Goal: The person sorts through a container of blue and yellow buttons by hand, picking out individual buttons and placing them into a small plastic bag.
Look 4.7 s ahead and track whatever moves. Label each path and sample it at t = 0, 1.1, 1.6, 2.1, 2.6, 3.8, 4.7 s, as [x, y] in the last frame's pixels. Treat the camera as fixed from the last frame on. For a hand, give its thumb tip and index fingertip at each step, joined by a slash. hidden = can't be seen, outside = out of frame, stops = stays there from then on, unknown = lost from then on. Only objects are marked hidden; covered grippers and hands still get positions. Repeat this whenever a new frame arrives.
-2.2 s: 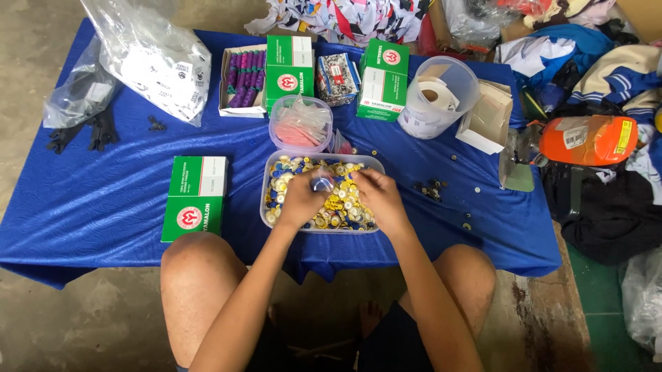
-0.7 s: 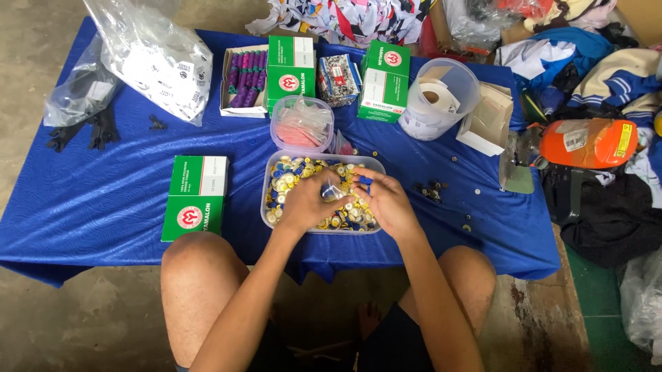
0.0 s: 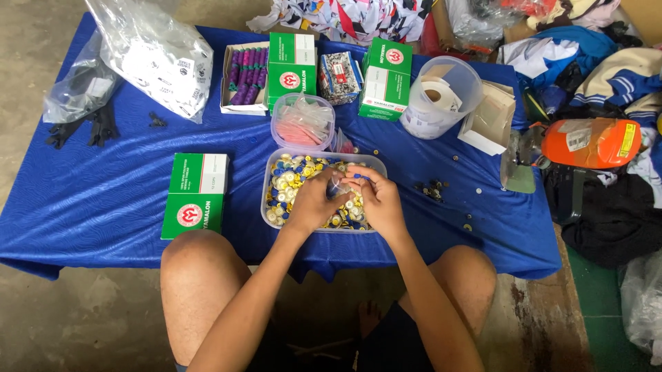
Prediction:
small clear plastic bag: [337, 187] [337, 193] [302, 172] [292, 157] [315, 183] [331, 200] [335, 205]
first bunch of blue buttons: [357, 178] [344, 188] hidden hidden hidden hidden hidden
left hand: [353, 196]/[343, 179] [353, 200]/[351, 189] [310, 143]/[308, 148] [306, 143]/[300, 145] [327, 187]/[326, 182] [328, 209]/[337, 196] [329, 213]/[334, 200]
right hand: [362, 179]/[347, 165] [344, 188]/[340, 154] [353, 189]/[347, 178] [366, 196]/[366, 172] [343, 191]/[335, 179] [350, 218]/[347, 213] [343, 212]/[339, 205]

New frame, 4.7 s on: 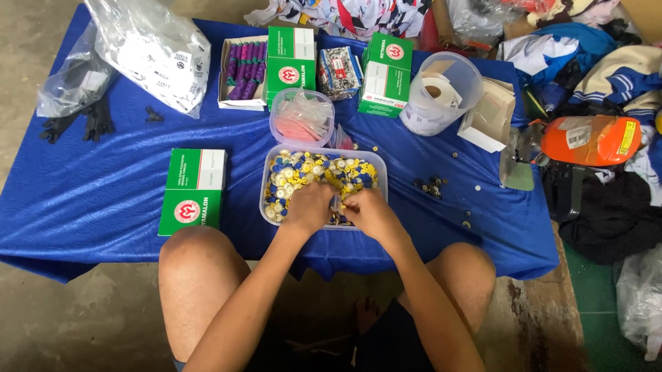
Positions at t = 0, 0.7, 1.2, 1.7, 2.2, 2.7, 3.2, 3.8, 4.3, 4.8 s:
small clear plastic bag: [335, 203] [321, 183] [333, 208] [325, 194] [321, 185] [330, 201] [328, 196] [328, 197] [326, 198] [323, 190]
left hand: [330, 210]/[334, 197] [331, 186]/[335, 179] [330, 219]/[338, 207] [336, 199]/[340, 193] [334, 188]/[338, 181] [322, 206]/[332, 199] [318, 199]/[330, 191] [317, 195]/[334, 193] [317, 200]/[322, 194] [333, 191]/[338, 184]
right hand: [343, 210]/[339, 202] [348, 189]/[340, 173] [340, 219]/[339, 211] [336, 206]/[337, 198] [351, 197]/[343, 186] [355, 205]/[347, 201] [345, 199]/[343, 193] [341, 202]/[339, 194] [333, 200]/[334, 193] [344, 191]/[342, 185]

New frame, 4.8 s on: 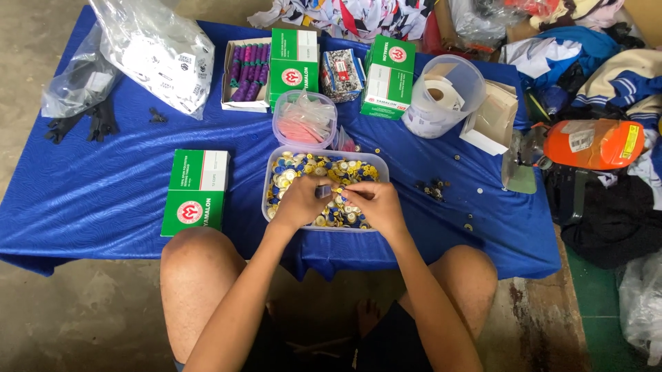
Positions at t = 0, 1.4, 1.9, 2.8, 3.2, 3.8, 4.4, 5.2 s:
small clear plastic bag: [324, 191] [322, 182] [327, 185] [343, 189] [340, 189] [290, 158] [320, 201] [314, 198]
left hand: [334, 193]/[340, 186] [336, 181]/[338, 175] [347, 187]/[352, 169] [354, 203]/[350, 174] [362, 197]/[353, 169] [271, 135]/[289, 126] [330, 213]/[327, 208] [319, 208]/[322, 195]
right hand: [345, 193]/[344, 186] [349, 183]/[345, 175] [354, 188]/[348, 184] [360, 187]/[343, 168] [351, 185]/[340, 161] [335, 213]/[332, 204] [347, 199]/[341, 192] [341, 210]/[335, 208]

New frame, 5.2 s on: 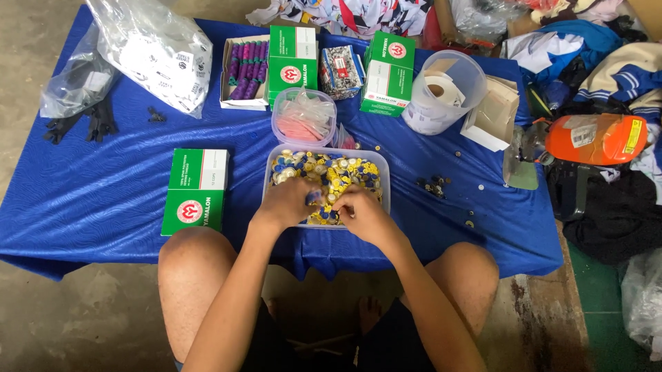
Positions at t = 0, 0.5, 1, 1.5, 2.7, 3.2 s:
small clear plastic bag: [313, 196] [321, 201] [314, 198] [317, 200] [321, 180] [322, 182]
left hand: [319, 207]/[322, 194] [321, 210]/[322, 197] [318, 208]/[312, 196] [324, 216]/[316, 200] [341, 181]/[340, 175] [335, 183]/[340, 176]
right hand: [341, 208]/[335, 206] [329, 216]/[332, 205] [331, 210]/[329, 200] [328, 214]/[328, 204] [346, 184]/[343, 176] [343, 191]/[344, 179]

